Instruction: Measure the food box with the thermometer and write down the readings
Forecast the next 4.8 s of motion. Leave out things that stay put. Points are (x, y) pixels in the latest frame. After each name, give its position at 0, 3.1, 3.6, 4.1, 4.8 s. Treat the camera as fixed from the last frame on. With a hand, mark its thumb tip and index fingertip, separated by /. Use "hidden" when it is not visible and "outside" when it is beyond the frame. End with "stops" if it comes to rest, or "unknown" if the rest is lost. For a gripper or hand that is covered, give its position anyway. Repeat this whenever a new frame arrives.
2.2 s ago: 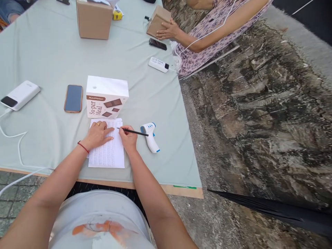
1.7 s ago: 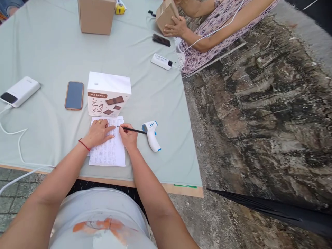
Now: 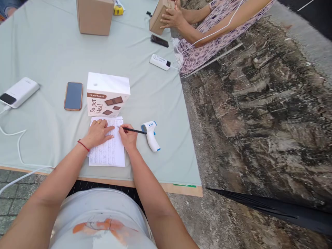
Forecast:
left hand: (112, 136)/(113, 128) (107, 131)/(108, 127) (109, 133)/(110, 129) (107, 126)/(106, 126) (95, 116)/(85, 100)
right hand: (120, 128)/(120, 128) (133, 227)/(140, 226) unknown

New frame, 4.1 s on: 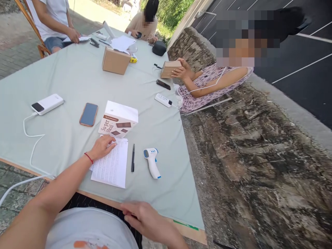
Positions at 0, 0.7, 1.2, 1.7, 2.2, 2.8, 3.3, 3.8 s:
white and blue infrared thermometer: (152, 162) (152, 162) (151, 153) (128, 145) (122, 143) stops
left hand: (115, 143)/(114, 143) (107, 132)/(102, 117) (107, 130)/(103, 119) (106, 129)/(103, 118) (107, 129)/(104, 118) (107, 129)/(105, 118) (112, 134)/(106, 117) (110, 131)/(105, 116)
right hand: (128, 216)/(124, 220) (119, 141)/(121, 128) (143, 152)/(153, 147) (124, 151)/(123, 155) (116, 145)/(116, 148) (116, 144)/(115, 146) stops

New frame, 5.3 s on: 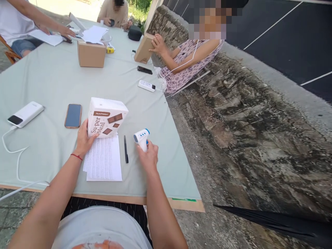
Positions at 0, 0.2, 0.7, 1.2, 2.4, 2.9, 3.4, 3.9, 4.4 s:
black pen: (126, 149) (126, 149) (127, 149) (138, 145) (124, 147) stops
right hand: (137, 146)/(144, 141) (140, 148)/(146, 142) (125, 144)/(127, 139) (133, 140)/(132, 138) (117, 144)/(116, 145) stops

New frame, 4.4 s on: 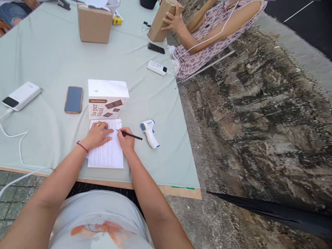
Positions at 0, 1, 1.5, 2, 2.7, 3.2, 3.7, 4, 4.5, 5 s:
white and blue infrared thermometer: (149, 133) (149, 133) (149, 133) (149, 133) (149, 133) (131, 126) (112, 127) (112, 127) (114, 127) (137, 128)
white Super Meal food box: (108, 99) (108, 99) (108, 99) (106, 100) (105, 105) stops
left hand: (110, 138)/(112, 132) (110, 137)/(111, 132) (92, 119)/(84, 110) unknown
right hand: (119, 132)/(119, 132) (121, 131)/(121, 131) (131, 131)/(126, 125) (111, 116)/(117, 107) (129, 126)/(136, 116) (126, 130)/(125, 131) (107, 130)/(110, 135) (107, 130)/(109, 133) (107, 131)/(109, 132) (128, 133)/(127, 131)

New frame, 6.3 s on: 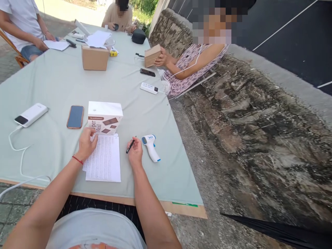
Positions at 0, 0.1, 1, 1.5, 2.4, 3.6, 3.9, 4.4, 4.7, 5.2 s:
left hand: (96, 135)/(95, 133) (105, 146)/(105, 142) (111, 157)/(113, 147) stops
right hand: (129, 143)/(132, 139) (130, 142)/(130, 141) (120, 145)/(120, 144) (118, 145)/(118, 145) (118, 145)/(118, 145) (119, 145)/(119, 145) stops

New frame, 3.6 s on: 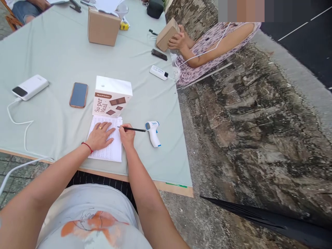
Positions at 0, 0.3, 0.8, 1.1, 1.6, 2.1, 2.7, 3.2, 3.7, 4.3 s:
black pen: (132, 129) (132, 128) (132, 128) (131, 128) (133, 129) (132, 129) (134, 130) (128, 137) stops
left hand: (113, 138)/(114, 129) (112, 138)/(115, 129) (112, 138)/(115, 130) (113, 138)/(114, 129) (112, 138)/(114, 129) (112, 138)/(114, 129) (113, 138)/(114, 130) (96, 114)/(88, 106) (103, 110)/(95, 92) (98, 114)/(92, 99)
right hand: (121, 127)/(121, 128) (121, 127)/(121, 128) (121, 127)/(121, 127) (121, 127)/(120, 128) (123, 127)/(122, 128) (122, 127)/(121, 127) (126, 125)/(124, 125) (135, 131)/(129, 124) (118, 117)/(120, 105) (143, 130)/(148, 129)

